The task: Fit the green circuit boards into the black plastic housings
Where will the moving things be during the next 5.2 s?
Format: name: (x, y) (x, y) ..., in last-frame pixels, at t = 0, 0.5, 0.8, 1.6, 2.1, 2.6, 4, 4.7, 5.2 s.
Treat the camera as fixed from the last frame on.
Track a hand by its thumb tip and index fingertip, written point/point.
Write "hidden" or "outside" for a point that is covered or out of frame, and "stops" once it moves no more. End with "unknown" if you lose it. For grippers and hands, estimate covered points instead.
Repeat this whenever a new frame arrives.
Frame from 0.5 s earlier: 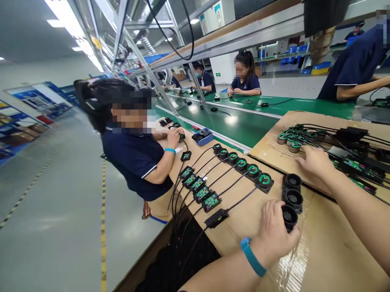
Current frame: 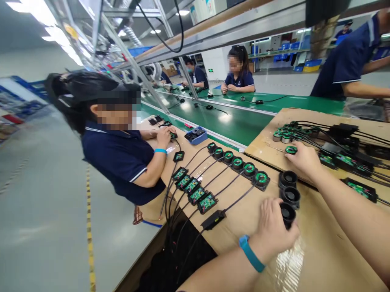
round green circuit board with cable: (291, 150) (316, 247) (313, 251) (313, 259) (330, 261) (340, 261) (316, 259) (317, 262) (322, 259)
black plastic housing: (286, 213) (287, 222) (294, 236) (294, 236) (297, 239) (301, 245) (314, 264) (316, 265) (322, 264)
left hand: (292, 222)/(284, 202) (293, 228)/(286, 213) (313, 277)/(313, 260) (286, 247)/(281, 232) (306, 250)/(289, 223) (307, 253)/(300, 231) (316, 267)/(311, 243) (318, 277)/(315, 242) (297, 270)/(282, 221)
right hand: (286, 152)/(292, 143) (313, 256)/(312, 234) (320, 268)/(321, 242) (313, 272)/(310, 241) (327, 269)/(326, 243) (333, 267)/(334, 245) (315, 275)/(317, 251) (310, 269)/(306, 245) (315, 269)/(312, 250)

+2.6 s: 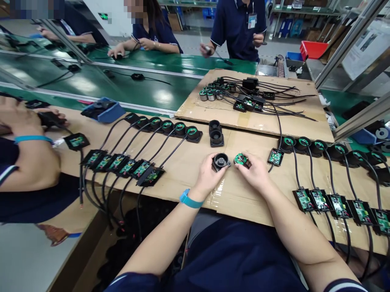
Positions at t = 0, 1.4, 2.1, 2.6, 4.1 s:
round green circuit board with cable: (241, 159) (227, 164) (230, 166) stops
black plastic housing: (221, 161) (226, 167) (229, 168) stops
left hand: (226, 165)/(220, 154) (231, 169)/(226, 158) (233, 175)/(228, 156) (208, 168)/(202, 149) (217, 167)/(218, 156)
right hand: (237, 164)/(239, 154) (228, 172)/(228, 159) (227, 173)/(225, 161) (228, 169)/(228, 162) (263, 147)/(269, 158)

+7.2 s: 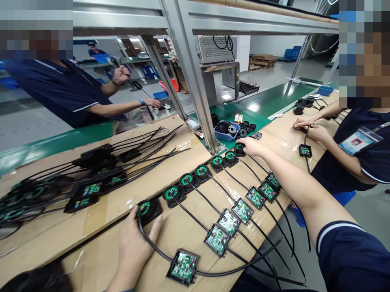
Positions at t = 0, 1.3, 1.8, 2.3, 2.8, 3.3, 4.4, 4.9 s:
round green circuit board with cable: hidden (154, 203) (177, 187) (188, 179) (184, 180) stops
black plastic housing: hidden (156, 207) (178, 191) (190, 182) stops
black housing with fitted green board and cable: (173, 195) (173, 194) (191, 181) (203, 172) (200, 173) stops
black housing with fitted green board and cable: (188, 182) (188, 182) (205, 170) (216, 164) (212, 166) stops
black housing with fitted green board and cable: (203, 173) (203, 173) (217, 163) (228, 158) (224, 159) stops
black housing with fitted green board and cable: (218, 163) (216, 163) (227, 157) (236, 152) hidden hidden hidden hidden
right hand: (245, 148)/(236, 141) (212, 167)/(213, 157) (227, 159)/(223, 151) (233, 171)/(230, 155) unknown

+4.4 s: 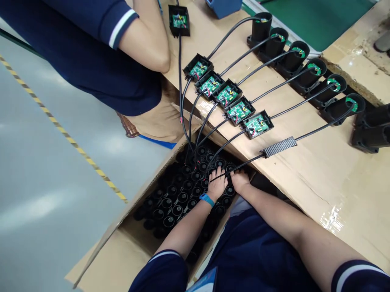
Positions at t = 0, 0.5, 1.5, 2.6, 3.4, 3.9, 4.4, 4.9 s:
black plastic housing: hidden hidden hidden hidden hidden (351, 193) (357, 189) (371, 193)
bunch of three black housings: hidden hidden (235, 202) outside (389, 178) outside stops
pair of black housings: hidden hidden hidden hidden hidden (359, 168) (357, 159) (371, 164)
right hand: (234, 178)/(233, 174) (236, 180)/(235, 178) (240, 236)/(234, 218) outside (379, 202)/outside outside outside outside

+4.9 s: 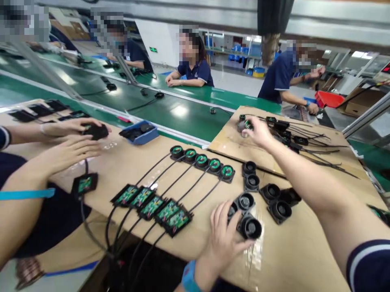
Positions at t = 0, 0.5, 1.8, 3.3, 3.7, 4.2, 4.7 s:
round green circuit board with cable: (246, 126) outside (300, 253) (279, 251) (277, 245) (279, 249) (288, 254)
black plastic housing: (250, 228) (252, 228) (279, 247) (279, 255) (276, 247) (278, 253) (286, 257)
left hand: (251, 236)/(240, 211) (257, 239)/(250, 218) (284, 257)/(276, 230) (277, 257)/(283, 241) (279, 253)/(277, 234) (284, 264)/(278, 229) outside/(266, 227)
right hand: (242, 130)/(245, 120) outside (298, 261)/(296, 240) (274, 261)/(280, 247) (297, 277)/(294, 269) (281, 266)/(275, 245) (287, 271)/(286, 253)

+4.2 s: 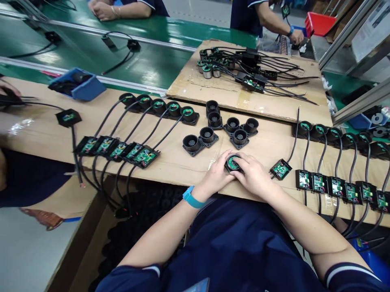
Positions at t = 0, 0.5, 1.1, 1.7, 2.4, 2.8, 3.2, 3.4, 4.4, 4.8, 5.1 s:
black housing with fitted green board and cable: (189, 115) (189, 115) (189, 115) (189, 115) (166, 107) (159, 102) (165, 102) (165, 102) (165, 102) (165, 102) hidden
round green circuit board with cable: (233, 163) (238, 164) (236, 164) (238, 163) (236, 162) (234, 159) (235, 159) (236, 159) (235, 163) (137, 138) (162, 107)
black plastic housing: (232, 165) (237, 166) (236, 166) (237, 166) (234, 164) (233, 161) (234, 161) (236, 162) (236, 165) (145, 142) (164, 110)
black housing with fitted green board and cable: (174, 109) (174, 109) (174, 109) hidden hidden (142, 96) (149, 97) (149, 97) (149, 97) (149, 97) hidden
black housing with fitted green board and cable: (158, 106) (158, 106) (158, 106) (158, 104) (132, 96) (125, 94) (134, 94) (134, 94) (134, 94) (134, 94) hidden
black housing with fitted green board and cable: (144, 103) (144, 103) (144, 103) (143, 100) (116, 93) (109, 90) (119, 90) (119, 90) (119, 90) (119, 90) hidden
black housing with fitted green board and cable: (128, 101) (128, 101) (128, 101) (126, 97) (100, 89) (94, 87) (104, 88) (104, 88) (104, 88) (104, 88) hidden
left hand: (238, 173)/(232, 150) (223, 178)/(220, 147) (185, 137)/(181, 127) (194, 117)/(188, 106) (172, 110)/(166, 100) (170, 107)/(159, 94) (229, 163)/(227, 152) (238, 163)/(234, 156) (237, 171)/(236, 160) (152, 148)/(154, 132) (160, 115)/(164, 104)
right hand: (233, 172)/(229, 160) (236, 173)/(238, 164) (233, 170)/(234, 161) (235, 168)/(236, 160) (234, 169)/(235, 160) (232, 166)/(231, 156) (238, 172)/(237, 153) (246, 176)/(246, 158) (247, 222)/(244, 194) (267, 186)/(265, 179) (265, 185)/(264, 179)

